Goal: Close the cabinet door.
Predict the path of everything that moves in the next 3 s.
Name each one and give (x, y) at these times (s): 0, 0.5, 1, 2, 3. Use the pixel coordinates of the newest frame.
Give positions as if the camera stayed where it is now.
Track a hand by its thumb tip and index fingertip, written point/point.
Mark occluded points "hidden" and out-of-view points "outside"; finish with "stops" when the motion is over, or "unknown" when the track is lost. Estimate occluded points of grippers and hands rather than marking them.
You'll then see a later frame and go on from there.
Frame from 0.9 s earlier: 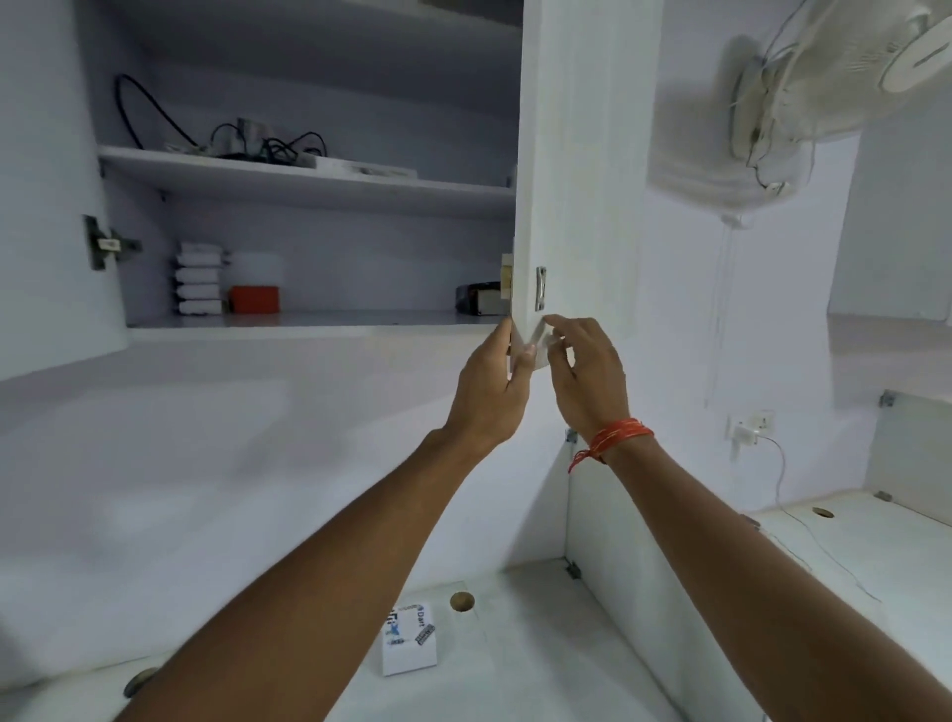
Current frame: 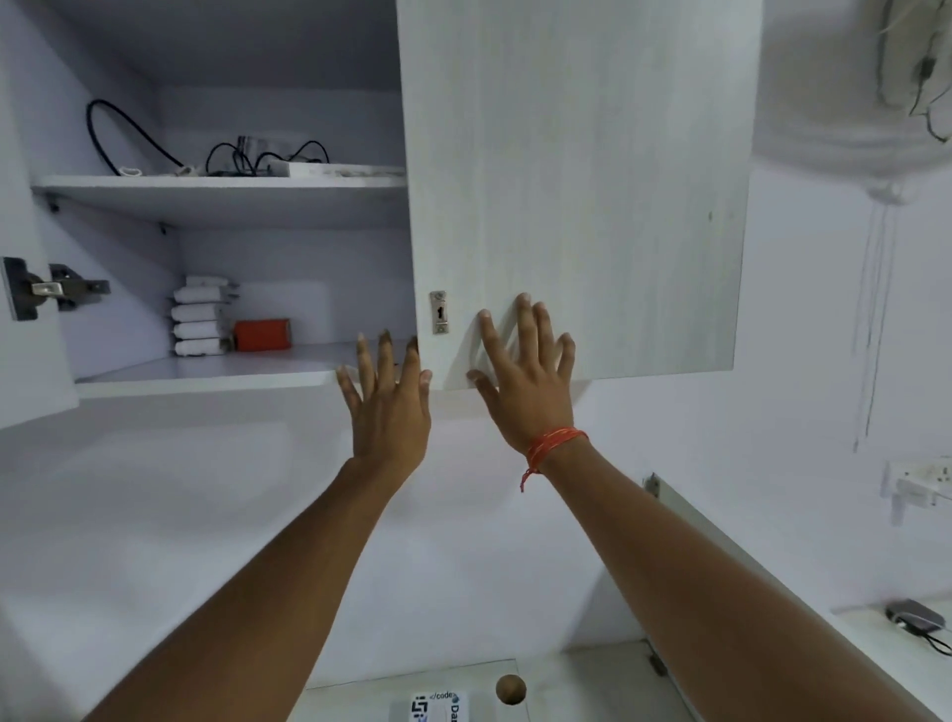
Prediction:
cabinet door with metal keyhole plate: (580, 193) (552, 204) stops
cabinet door with blue number 3 label: (24, 246) (24, 246) (24, 246) (14, 142) (225, 207)
left hand: (423, 376)/(412, 347) (406, 391)/(392, 356) outside outside (379, 449)/(391, 360)
right hand: (478, 370)/(492, 312) (474, 385)/(488, 324) (164, 533)/(212, 440) outside (417, 371)/(458, 315)

